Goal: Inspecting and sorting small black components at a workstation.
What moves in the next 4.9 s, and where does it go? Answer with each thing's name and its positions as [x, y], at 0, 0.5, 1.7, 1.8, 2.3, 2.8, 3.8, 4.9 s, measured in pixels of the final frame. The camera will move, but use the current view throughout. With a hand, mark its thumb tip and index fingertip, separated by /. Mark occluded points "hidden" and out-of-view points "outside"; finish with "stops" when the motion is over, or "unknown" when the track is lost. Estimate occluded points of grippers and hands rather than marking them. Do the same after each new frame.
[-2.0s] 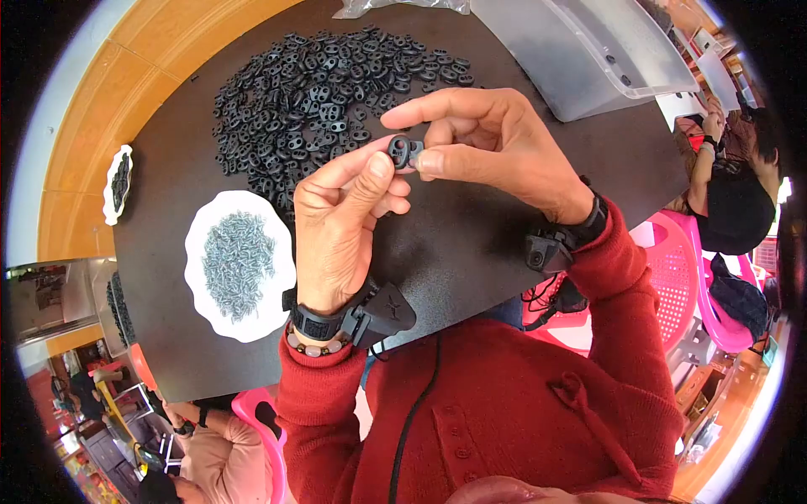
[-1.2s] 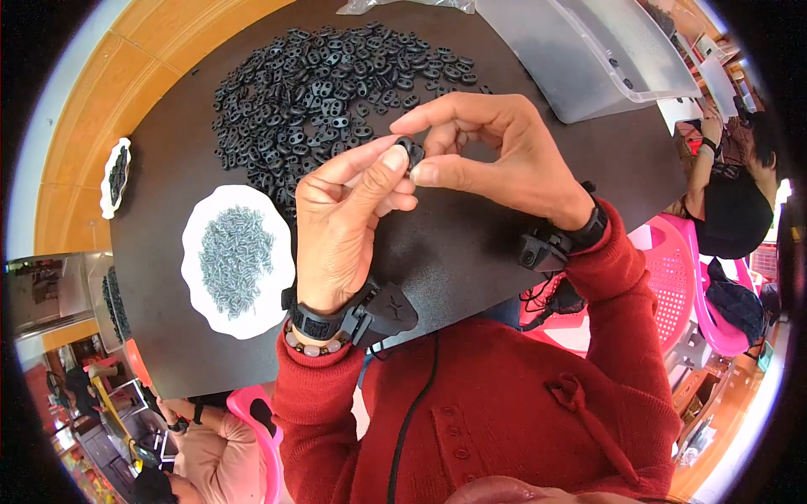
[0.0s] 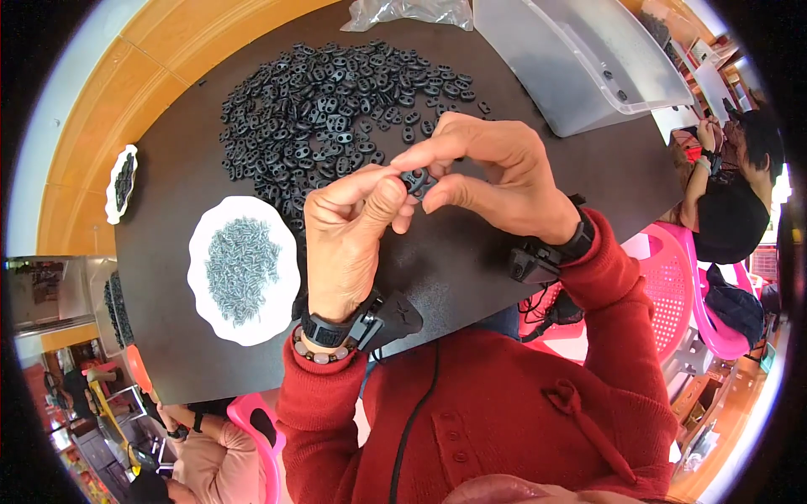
black oval cord lock: [417, 183] [417, 182] [416, 180] [412, 174] [412, 167] [414, 165] [447, 138] hidden
left hand: [387, 199]/[406, 189] [390, 198]/[405, 188] [400, 199]/[407, 183] [394, 196]/[402, 178] [388, 189]/[401, 167] [394, 189]/[403, 165] [397, 183]/[408, 166] [277, 192]/[307, 185]
right hand: [421, 224]/[398, 175] [416, 218]/[402, 175] [416, 203]/[404, 180] [416, 203]/[401, 176] [420, 220]/[412, 153] [421, 214]/[420, 155] [453, 156]/[452, 128] [396, 145]/[390, 140]

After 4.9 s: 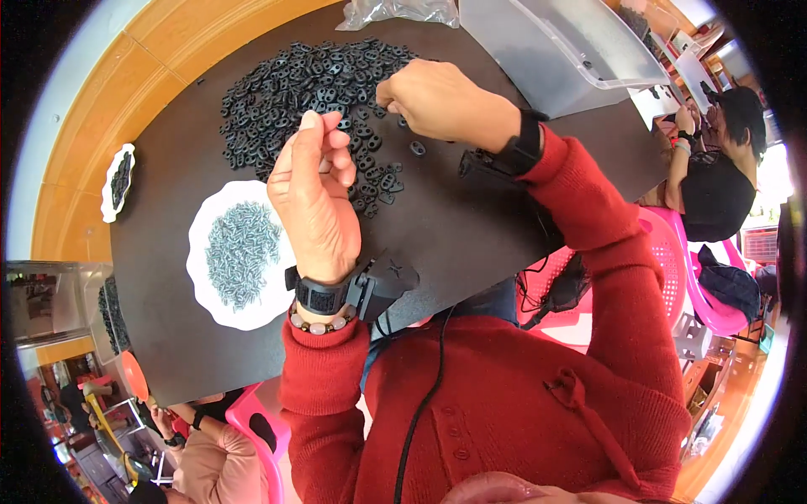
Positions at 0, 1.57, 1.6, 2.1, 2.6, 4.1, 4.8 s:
black cord lock plunger: hidden [416, 123] [416, 122] [415, 119] [419, 127] [414, 157] [438, 139]
left hand: [300, 136]/[326, 133] [405, 134]/[401, 132] [405, 132]/[401, 131] [393, 131]/[401, 131] [405, 139]/[405, 140] [274, 354]/[267, 345] [381, 177]/[389, 168]
right hand: [398, 117]/[391, 114] [418, 124]/[430, 135] [419, 124]/[431, 135] [422, 129]/[428, 135] [425, 133]/[431, 141] [422, 168]/[433, 172] [445, 152]/[447, 156]

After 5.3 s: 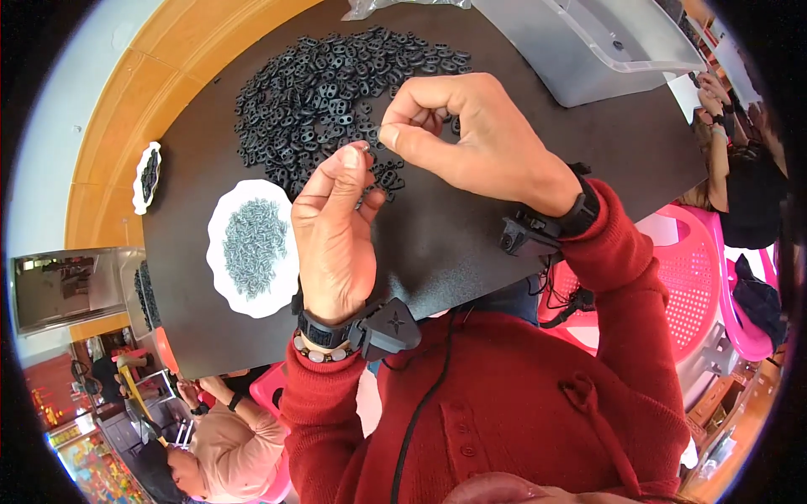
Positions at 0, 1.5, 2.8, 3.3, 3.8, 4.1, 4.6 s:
black cord lock plunger: [380, 137] [373, 163] [375, 145] [379, 139] [456, 48] [468, 47] [473, 50]
small metal spring: [369, 146] [367, 164] [371, 151] [367, 149] [438, 51] [452, 50] [456, 53]
black oval cord lock housing: [419, 146] [419, 146] [419, 146] [419, 146] [419, 146] [419, 146] [408, 132]
left hand: [342, 172]/[354, 162] [350, 181]/[354, 174] [349, 171]/[358, 163] [314, 171]/[339, 168] [376, 146]/[383, 137] [436, 164]/[420, 143] [429, 151]/[416, 137]
right hand: [386, 149]/[395, 151] [379, 172]/[388, 167] [381, 158]/[390, 159] [385, 152]/[397, 156] [411, 48]/[417, 63] [429, 37]/[438, 59] [435, 39]/[437, 62]

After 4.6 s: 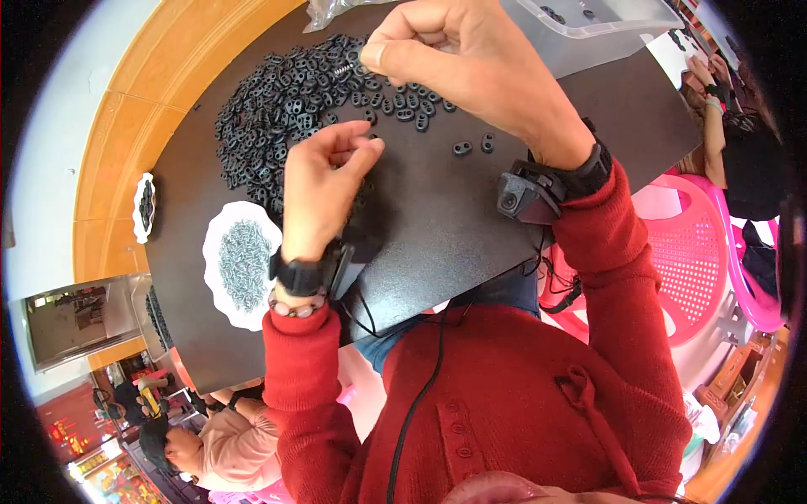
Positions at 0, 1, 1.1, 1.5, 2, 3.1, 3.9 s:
black cord lock plunger: [361, 62] [306, 140] [305, 145] [305, 152] [308, 151] [311, 154] [311, 157]
small metal spring: [343, 71] [298, 148] [298, 151] [298, 158] [301, 157] stops
black oval cord lock housing: [372, 137] [293, 160] [295, 163] [301, 161] [303, 161] stops
left hand: [373, 160]/[364, 147] [265, 167]/[300, 160] [268, 167]/[304, 162] [276, 168]/[308, 160] [279, 170]/[309, 160] [287, 170]/[312, 159] [288, 173]/[314, 163]
right hand: [315, 65]/[329, 84] [309, 146]/[324, 153] [310, 151]/[325, 156] [309, 157]/[324, 159] [312, 158]/[325, 159] [317, 161]/[329, 160] [315, 161]/[330, 163]

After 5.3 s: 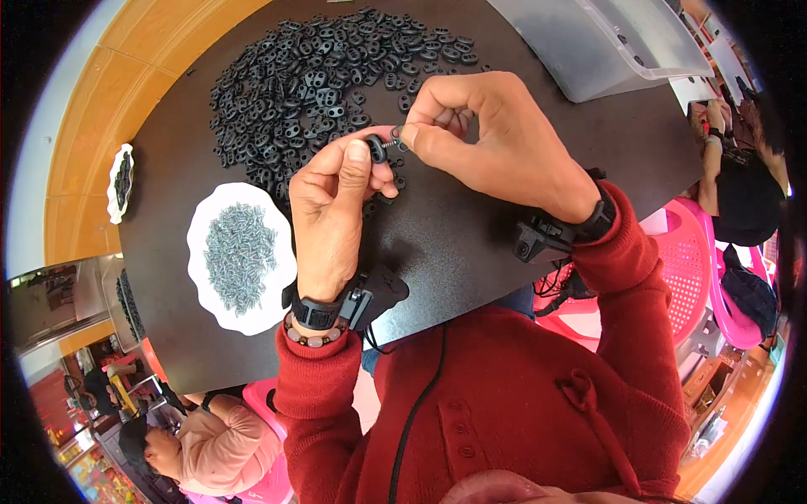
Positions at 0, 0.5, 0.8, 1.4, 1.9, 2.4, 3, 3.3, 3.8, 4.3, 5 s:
black cord lock plunger: [400, 139] [390, 144] [376, 144] [370, 161] [373, 176] [370, 168] [369, 171] hidden hidden hidden hidden
black oval cord lock housing: [375, 149] [375, 149] [364, 150] [358, 164] [360, 176] [357, 167] [356, 172] [356, 176] [367, 162] [434, 60] hidden
left hand: [353, 156]/[382, 147] [351, 159]/[383, 149] [334, 163]/[369, 153] [325, 175]/[354, 174] [330, 185]/[359, 189] [332, 193]/[354, 179] [330, 194]/[351, 182] [331, 195]/[353, 183] [344, 186]/[362, 170] [333, 165]/[367, 139] [295, 164]/[327, 149]
right hand: [411, 147]/[421, 152] [398, 152]/[412, 157] [384, 160]/[392, 162] [366, 176]/[358, 164] [363, 205]/[335, 175] [356, 195]/[333, 169] [356, 207]/[340, 172] [355, 208]/[340, 175] [367, 183]/[356, 167] [456, 83]/[431, 40] [486, 36]/[480, 24]

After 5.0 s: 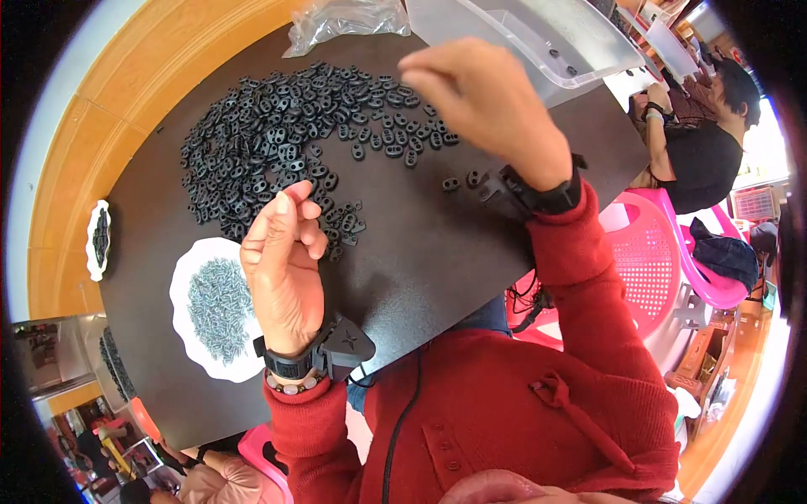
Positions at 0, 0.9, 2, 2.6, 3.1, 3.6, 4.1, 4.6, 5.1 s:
black cord lock plunger: hidden hidden hidden [411, 190] [373, 181] [336, 196] [330, 200] [323, 206] [327, 199]
left hand: [271, 216]/[297, 201] [224, 249]/[248, 231] [303, 215]/[306, 208] [307, 215]/[302, 204] [311, 219]/[310, 202] [315, 218]/[327, 207] [311, 218]/[325, 214] [301, 218]/[325, 218] [314, 221]/[327, 218]
right hand: [418, 87]/[413, 76] [341, 162]/[342, 152] [342, 219]/[342, 216] [418, 212]/[410, 193] [382, 188]/[379, 177] [343, 203]/[340, 195] [343, 202]/[329, 193] [343, 206]/[336, 203] [340, 204]/[355, 205]

